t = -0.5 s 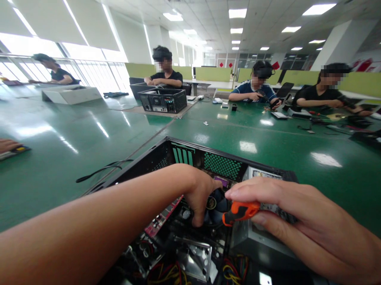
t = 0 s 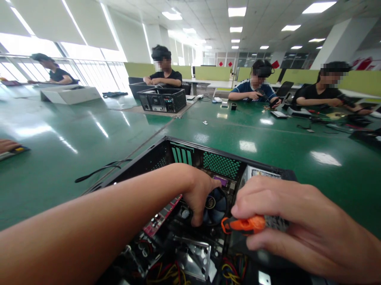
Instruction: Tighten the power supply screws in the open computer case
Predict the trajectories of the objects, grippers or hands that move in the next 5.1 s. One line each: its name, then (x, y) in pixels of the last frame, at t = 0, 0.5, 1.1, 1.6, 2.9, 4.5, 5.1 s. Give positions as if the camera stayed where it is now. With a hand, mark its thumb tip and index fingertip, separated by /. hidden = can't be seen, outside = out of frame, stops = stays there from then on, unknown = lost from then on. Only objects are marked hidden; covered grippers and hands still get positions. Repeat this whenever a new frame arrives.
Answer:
orange and black screwdriver: (239, 225) (239, 220) (244, 198) (249, 187) (243, 175) (239, 207) (233, 211)
left hand: (193, 222)/(222, 189) (194, 224)/(223, 189) (195, 223)/(224, 195) (193, 222)/(223, 183) (191, 224)/(222, 181) (194, 223)/(224, 187) (193, 224)/(223, 189)
right hand: (253, 247)/(234, 223) (253, 240)/(238, 216) (260, 202)/(240, 183) (265, 189)/(249, 168) (250, 181)/(242, 166) (258, 213)/(238, 190) (252, 222)/(230, 203)

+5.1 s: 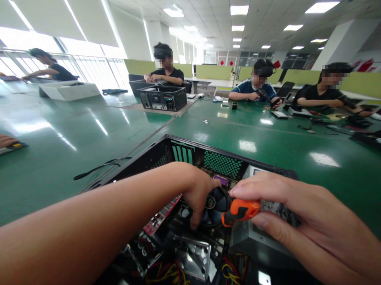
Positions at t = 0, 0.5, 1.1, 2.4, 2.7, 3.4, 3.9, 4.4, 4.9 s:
orange and black screwdriver: (237, 212) (238, 201) (245, 217) (241, 218) (250, 176) (246, 172) stops
right hand: (257, 224)/(235, 203) (249, 214)/(241, 193) (253, 239)/(253, 214) (256, 237)/(237, 212) (266, 186)/(256, 161) (258, 176)/(246, 156) (257, 179)/(246, 160) (253, 182)/(247, 168) (260, 179)/(246, 161)

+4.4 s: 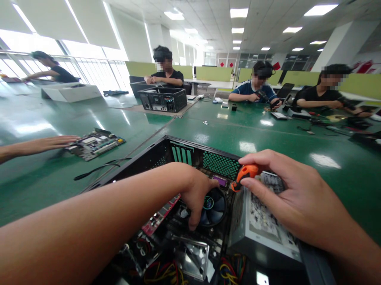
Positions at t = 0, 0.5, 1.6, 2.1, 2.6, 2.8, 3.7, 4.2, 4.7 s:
orange and black screwdriver: (243, 175) (243, 173) (242, 173) (246, 175) (236, 213) (234, 214) (227, 228) (230, 214) (253, 169)
left hand: (190, 226)/(221, 181) (190, 224)/(222, 181) (190, 225)/(222, 181) (193, 224)/(222, 184) (191, 227)/(224, 190) (191, 225)/(223, 186) (191, 227)/(219, 191) unknown
right hand: (249, 182)/(243, 168) (255, 179)/(242, 162) (251, 181)/(242, 165) (258, 190)/(241, 169) (255, 226)/(231, 203) (254, 229)/(230, 205) (259, 261)/(233, 246) (255, 237)/(231, 205) (268, 177)/(267, 145)

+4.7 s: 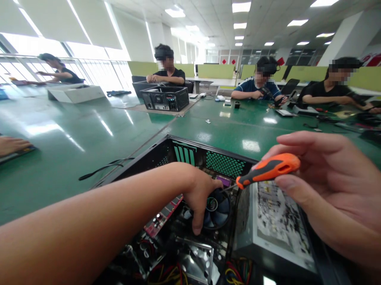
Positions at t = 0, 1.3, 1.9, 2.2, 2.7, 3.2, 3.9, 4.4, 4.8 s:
orange and black screwdriver: (262, 171) (246, 176) (247, 172) (252, 179) (250, 176) (250, 178) (240, 222) (243, 222) (240, 218)
right hand: (280, 179)/(279, 144) (261, 184)/(247, 167) (261, 177)/(245, 158) (254, 187)/(254, 172) (259, 183)/(249, 168) (266, 188)/(249, 167) (264, 238)/(237, 206) (256, 237)/(234, 212) (257, 237)/(240, 208)

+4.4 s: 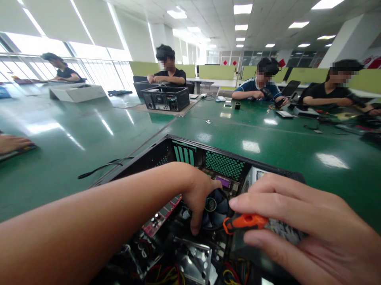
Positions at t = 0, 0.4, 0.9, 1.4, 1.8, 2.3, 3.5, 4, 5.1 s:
orange and black screwdriver: (240, 222) (238, 218) (236, 217) (242, 224) (236, 219) (248, 173) (248, 182) (245, 176) (247, 178)
left hand: (192, 227)/(223, 188) (193, 225)/(224, 190) (193, 230)/(225, 197) unknown
right hand: (254, 238)/(232, 212) (255, 238)/(238, 208) (261, 235)/(235, 207) (254, 241)/(234, 212) (262, 239)/(232, 202) (266, 176)/(249, 156) (255, 190)/(245, 175) (260, 183)/(243, 167) (256, 186)/(248, 169)

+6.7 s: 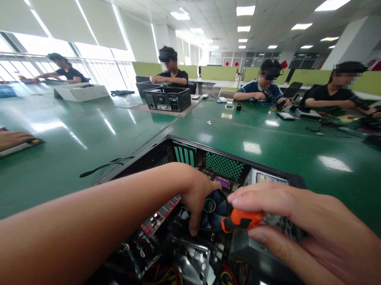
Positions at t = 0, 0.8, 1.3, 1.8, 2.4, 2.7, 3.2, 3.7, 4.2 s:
orange and black screwdriver: (238, 221) (238, 228) (244, 230) (241, 220) (248, 174) (246, 176) (247, 178) (248, 180) (251, 180)
right hand: (256, 230)/(234, 205) (256, 244)/(232, 221) (252, 253)/(243, 226) (262, 220)/(233, 194) (261, 179)/(245, 154) (261, 180)/(243, 158) (256, 186)/(244, 167) (255, 191)/(243, 172) (262, 189)/(245, 165)

